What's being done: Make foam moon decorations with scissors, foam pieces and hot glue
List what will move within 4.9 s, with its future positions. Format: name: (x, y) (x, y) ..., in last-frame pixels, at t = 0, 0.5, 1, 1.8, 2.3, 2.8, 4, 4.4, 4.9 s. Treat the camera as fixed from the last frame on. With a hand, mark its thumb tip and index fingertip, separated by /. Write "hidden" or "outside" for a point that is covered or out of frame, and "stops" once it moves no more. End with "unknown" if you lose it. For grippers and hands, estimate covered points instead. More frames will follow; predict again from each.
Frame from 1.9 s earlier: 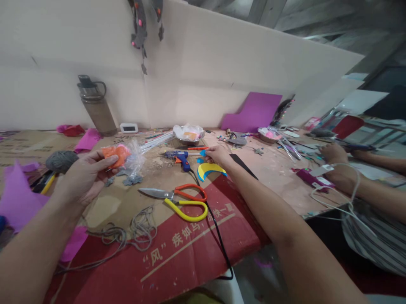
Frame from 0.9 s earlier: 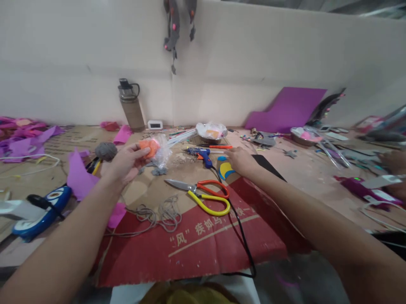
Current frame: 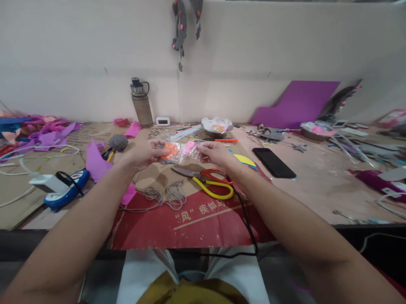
clear bag of orange clay: (169, 151) (183, 185) stops
clear bag of pink clay: (189, 149) (190, 158) (189, 158) (187, 157) (186, 161) (181, 157) stops
left hand: (171, 152)/(169, 147) (180, 165)/(180, 162) (196, 165)/(189, 167) (194, 163)/(188, 167) (188, 160)/(183, 164) (181, 152)/(175, 161) (188, 166)/(185, 152) (187, 160)/(183, 151) (187, 159)/(180, 154)
right hand: (194, 148)/(197, 153) (192, 153)/(199, 158) (182, 157)/(192, 165) (181, 155)/(190, 162) (180, 151)/(187, 162) (183, 154)/(191, 158) (195, 158)/(185, 162) (191, 156)/(186, 158) (185, 161)/(184, 160)

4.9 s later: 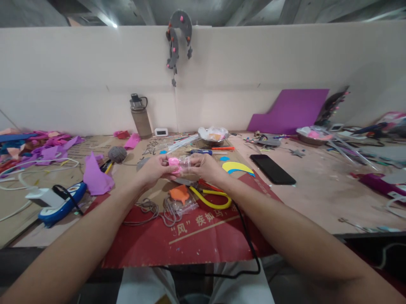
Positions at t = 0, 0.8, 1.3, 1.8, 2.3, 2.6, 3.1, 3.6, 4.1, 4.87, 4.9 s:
left hand: (182, 169)/(176, 164) (185, 169)/(178, 165) (184, 168)/(176, 164) (183, 167)/(178, 162) (181, 166)/(176, 162) (178, 164)/(174, 161) (181, 168)/(177, 167) (179, 171)/(177, 171) (183, 170)/(181, 171) stops

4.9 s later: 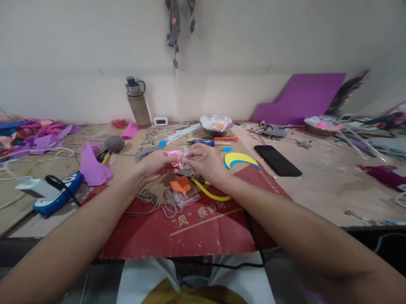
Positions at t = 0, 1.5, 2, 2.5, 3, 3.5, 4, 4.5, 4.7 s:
small pink clay ball: hidden hidden (200, 136) (187, 143) hidden hidden hidden hidden hidden
left hand: (183, 159)/(182, 161) (181, 159)/(176, 161) (183, 159)/(180, 159) (179, 132)/(184, 134) (143, 112)/(171, 113) (134, 113)/(166, 112) (140, 109)/(165, 108) (132, 115)/(161, 108) (135, 113)/(163, 108)
right hand: (184, 158)/(182, 160) (185, 154)/(187, 156) (200, 136)/(200, 138) (186, 141)/(184, 143) (158, 161)/(154, 141) (159, 164)/(156, 143) (158, 169)/(153, 146) (154, 178)/(150, 149) (157, 176)/(154, 146)

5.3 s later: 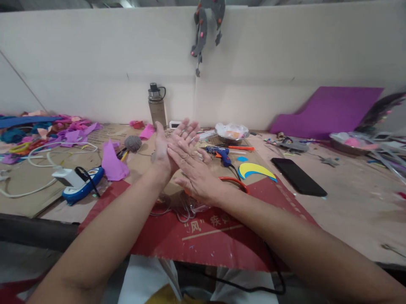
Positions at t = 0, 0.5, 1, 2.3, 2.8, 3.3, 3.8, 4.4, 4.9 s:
clear bag of pink clay: (194, 164) (194, 164) (194, 164) (194, 164) (194, 164) (194, 164) (194, 164) (197, 159) (199, 151)
left hand: (156, 117)/(184, 114) (165, 131)/(190, 129) (153, 121)/(169, 127) (181, 132)/(181, 134) (188, 136)/(187, 141) (189, 139)/(189, 144) (190, 146)/(190, 150) (195, 157)/(195, 153) (198, 149)/(194, 151)
right hand: (173, 180)/(169, 150) (188, 154)/(185, 140) (186, 164)/(184, 164) (179, 178)/(181, 178) (180, 178)/(183, 178) (183, 176)/(177, 177) (205, 157)/(202, 156) (200, 155)/(202, 157) (208, 142)/(204, 149)

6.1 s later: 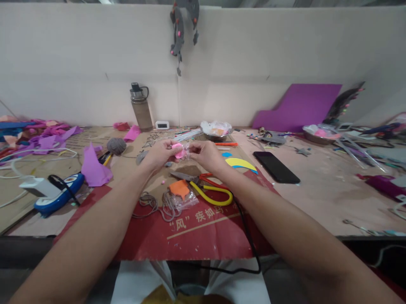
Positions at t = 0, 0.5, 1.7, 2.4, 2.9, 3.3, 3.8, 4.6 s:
clear bag of pink clay: (179, 150) (177, 151) (178, 156) hidden hidden hidden (174, 163) (174, 163)
small pink clay ball: hidden hidden (200, 136) hidden hidden hidden hidden (166, 149)
left hand: (186, 148)/(181, 149) (185, 153)/(181, 152) (184, 156)/(182, 153) (143, 124)/(167, 121) (147, 119)/(171, 121) (148, 118)/(171, 121) (148, 118)/(170, 121) (150, 126)/(175, 129)
right hand: (187, 154)/(184, 155) (186, 154)/(185, 156) (196, 136)/(196, 139) (161, 166)/(157, 151) (161, 170)/(157, 150) (159, 174)/(155, 150) (161, 173)/(157, 149) (166, 166)/(163, 144)

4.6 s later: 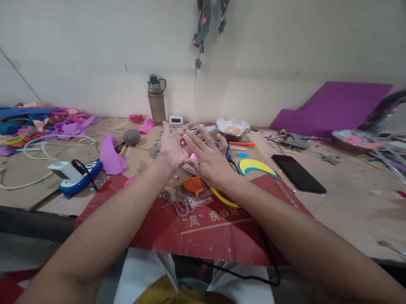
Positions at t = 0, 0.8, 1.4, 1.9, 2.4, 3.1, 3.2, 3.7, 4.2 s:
clear bag of pink clay: (193, 157) (193, 157) (193, 157) (193, 157) (193, 157) (193, 157) (193, 156) (192, 155) (198, 151)
small pink clay ball: (183, 143) (181, 162) (180, 175) hidden hidden hidden hidden hidden hidden
left hand: (169, 117)/(194, 123) (182, 133)/(187, 144) (176, 176)/(181, 175) (174, 173)/(178, 173) (172, 169)/(177, 168) (178, 157)/(176, 159) (182, 152)/(179, 154) (190, 157)/(196, 151) (198, 154)/(193, 152)
right hand: (182, 159)/(181, 137) (199, 150)/(194, 146) (187, 171)/(184, 173) (186, 172)/(182, 176) (190, 171)/(191, 172) (201, 154)/(198, 155) (202, 154)/(202, 156) (200, 153)/(201, 143) (209, 140)/(213, 142)

